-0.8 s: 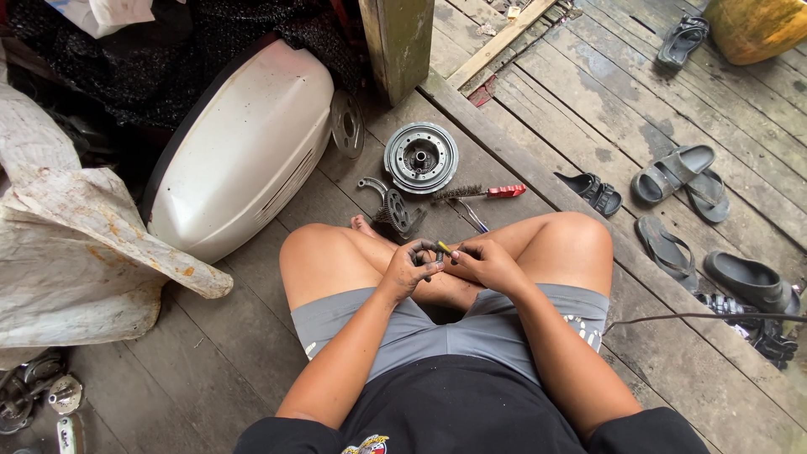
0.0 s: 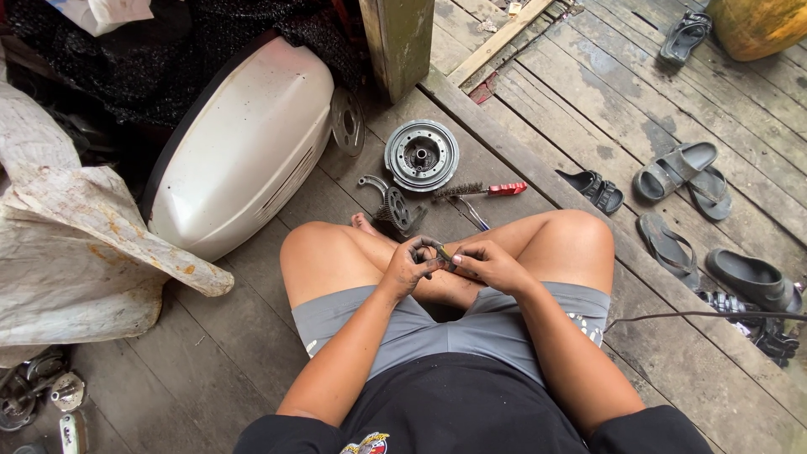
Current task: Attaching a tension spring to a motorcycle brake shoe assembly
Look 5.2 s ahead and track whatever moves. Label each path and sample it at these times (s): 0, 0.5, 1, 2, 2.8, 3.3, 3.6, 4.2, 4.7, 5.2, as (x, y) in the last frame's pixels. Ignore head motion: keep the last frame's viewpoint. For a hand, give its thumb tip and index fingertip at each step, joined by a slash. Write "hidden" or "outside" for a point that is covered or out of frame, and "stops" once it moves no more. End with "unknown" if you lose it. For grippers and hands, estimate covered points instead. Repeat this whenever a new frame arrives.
right hand: (452, 261)/(455, 274) (451, 257)/(451, 267) (454, 256)/(451, 260) (457, 256)/(453, 258) (448, 258)/(447, 261) (449, 254)/(449, 256) (443, 254)/(440, 260) (451, 257)/(449, 261) (451, 251)/(455, 257) (451, 253)/(456, 261)

